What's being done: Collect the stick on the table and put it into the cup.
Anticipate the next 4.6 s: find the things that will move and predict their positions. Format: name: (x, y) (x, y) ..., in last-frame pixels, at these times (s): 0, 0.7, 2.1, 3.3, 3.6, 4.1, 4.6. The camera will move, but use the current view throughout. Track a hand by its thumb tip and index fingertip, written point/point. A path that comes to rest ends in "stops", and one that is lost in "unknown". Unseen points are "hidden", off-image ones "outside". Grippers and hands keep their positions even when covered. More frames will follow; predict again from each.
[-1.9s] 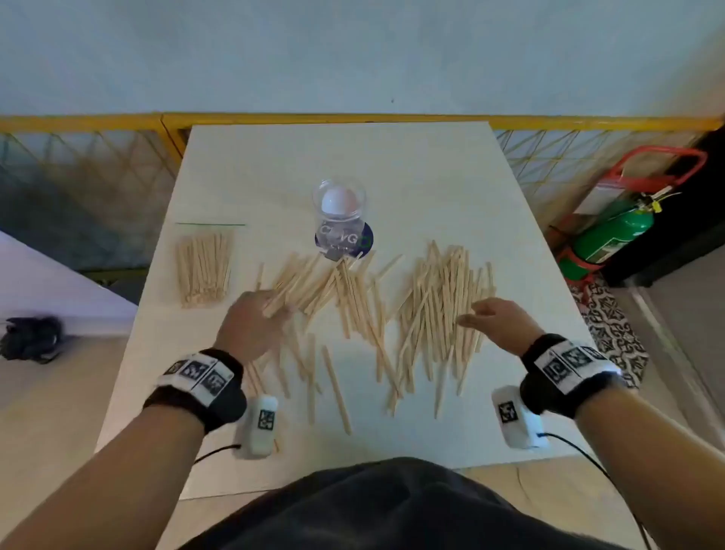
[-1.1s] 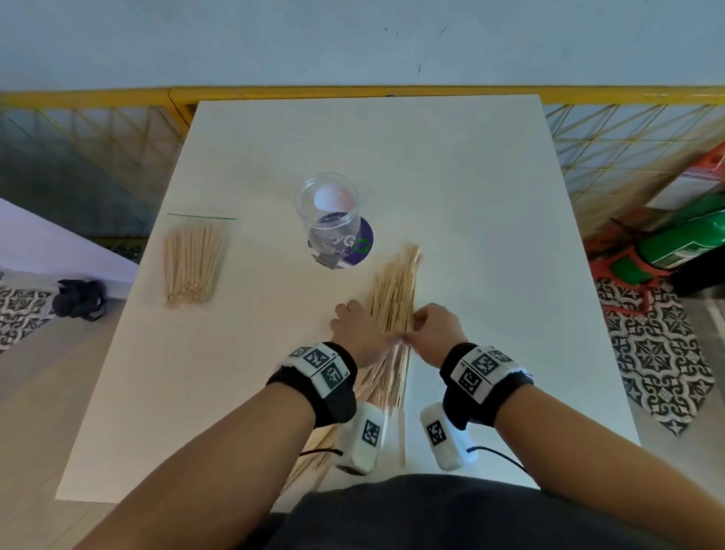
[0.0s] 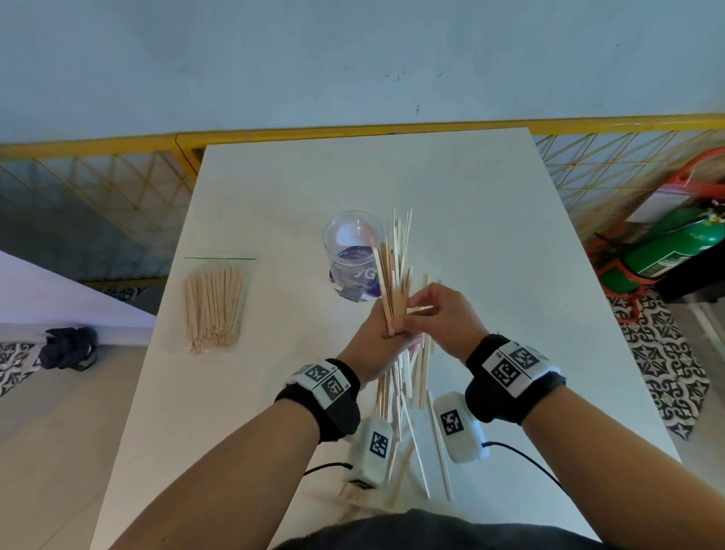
large bundle of wooden sticks: (394, 306) (391, 292) (382, 291) hidden hidden hidden hidden
left hand: (419, 324)/(419, 332) (425, 300)/(414, 304) (410, 290)/(401, 290) unknown
right hand: (395, 325)/(410, 307) (392, 209)/(381, 221) (364, 212)/(359, 246) unknown

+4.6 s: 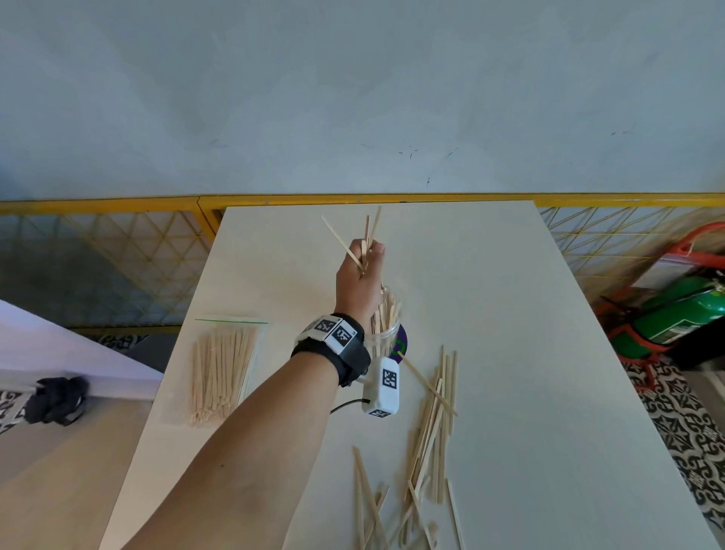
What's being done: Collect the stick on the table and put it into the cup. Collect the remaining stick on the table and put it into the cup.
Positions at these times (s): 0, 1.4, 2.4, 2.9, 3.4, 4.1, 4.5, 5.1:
small bundle of wooden sticks: (432, 437) (432, 437) (399, 466) (390, 450) (389, 433) (381, 453) (376, 463) (362, 475)

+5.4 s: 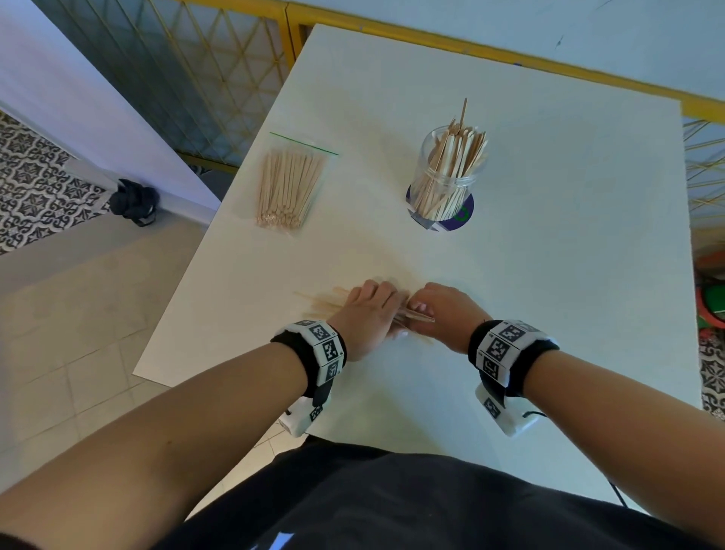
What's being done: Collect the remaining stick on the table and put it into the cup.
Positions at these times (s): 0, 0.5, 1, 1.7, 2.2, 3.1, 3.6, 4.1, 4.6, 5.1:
small bundle of wooden sticks: (397, 312) (408, 313) (408, 319) (420, 309) (412, 311) (418, 291) (401, 285) (394, 277) (355, 325) (361, 320)
single wooden stick: hidden hidden hidden hidden hidden (458, 313) (458, 313) (458, 313) (390, 302) (392, 306)
left hand: (405, 331)/(399, 294) (387, 338)/(393, 319) (396, 328)/(398, 311) (400, 330)/(403, 307) (400, 319)/(414, 298) (437, 289)/(426, 277) (424, 280)/(410, 280) (418, 282)/(399, 289) (362, 334)/(348, 336) (355, 330)/(340, 332)
right hand: (408, 321)/(412, 313) (415, 316)/(416, 314) (419, 314)/(411, 317) (435, 318)/(418, 303) (427, 316)/(430, 299) (455, 289)/(454, 281) (440, 270)/(450, 260) (452, 201)/(419, 246) (421, 313)/(421, 317) (435, 314)/(430, 322)

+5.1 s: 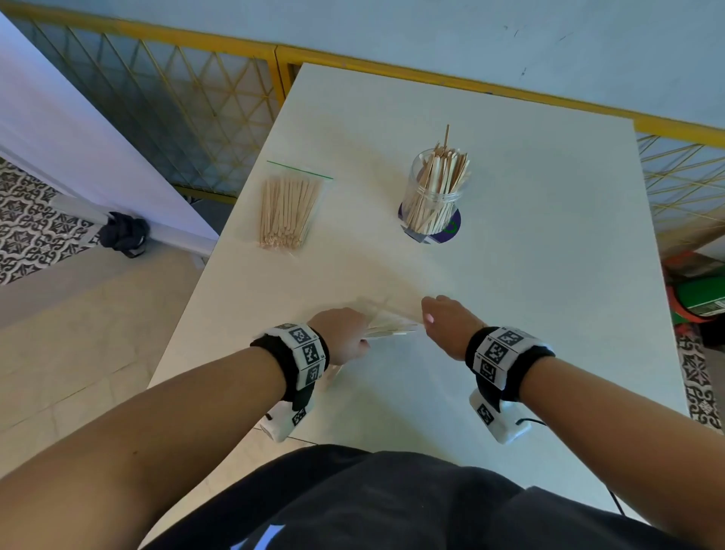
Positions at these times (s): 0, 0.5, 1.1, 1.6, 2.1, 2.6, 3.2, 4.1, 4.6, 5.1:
small bundle of wooden sticks: (362, 333) (360, 309) (425, 66) (427, 158) (424, 90) hidden hidden hidden hidden hidden
single wooden stick: (397, 313) (416, 296) outside (478, 115) hidden hidden hidden hidden hidden hidden
left hand: (360, 340)/(347, 343) (362, 320)/(357, 320) (439, 68)/(436, 76) (432, 163)/(420, 176) (439, 96)/(418, 116) unknown
right hand: (434, 321)/(431, 328) (439, 318)/(430, 321) (516, 93)/(510, 81) (450, 171)/(447, 183) (471, 163)/(477, 153) unknown

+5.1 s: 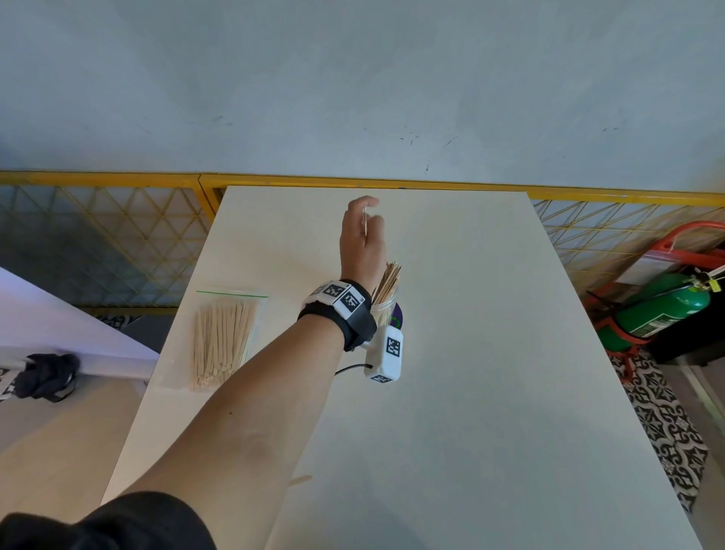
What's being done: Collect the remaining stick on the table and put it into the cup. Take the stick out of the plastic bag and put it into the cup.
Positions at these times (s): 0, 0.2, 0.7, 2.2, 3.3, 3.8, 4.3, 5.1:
clear zip bag of sticks: (223, 339) (223, 339) (223, 339) (223, 339) hidden (416, 396) (399, 397) (405, 398)

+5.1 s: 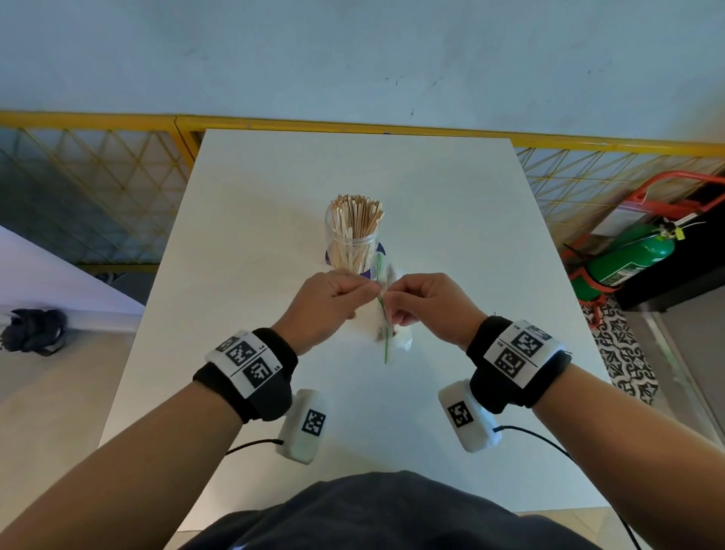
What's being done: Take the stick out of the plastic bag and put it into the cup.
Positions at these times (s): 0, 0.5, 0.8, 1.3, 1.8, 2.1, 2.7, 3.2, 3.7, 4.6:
clear zip bag of sticks: (385, 314) (385, 298) (393, 295) (354, 284) (337, 286) (329, 292) (330, 284) (324, 289) (322, 274) (298, 280)
thin bunch of wooden sticks: hidden hidden hidden hidden hidden (355, 299) (358, 264) (356, 271) (360, 205) (359, 214)
left hand: (374, 284)/(380, 293) (361, 284)/(357, 297) (376, 306)/(361, 294) (372, 308)/(374, 281) (357, 294)/(362, 267) (339, 292)/(350, 276) (341, 286)/(348, 271) (335, 296)/(340, 281) (336, 280)/(332, 281) (308, 282)/(308, 285)
right hand: (386, 297)/(386, 308) (409, 273)/(391, 272) (385, 315)/(392, 264) (392, 250)/(374, 241) (342, 263)/(334, 249) (349, 254)/(337, 260) (357, 216)/(349, 226) (344, 234)/(357, 242) (356, 176)/(356, 179) (344, 188)/(354, 192)

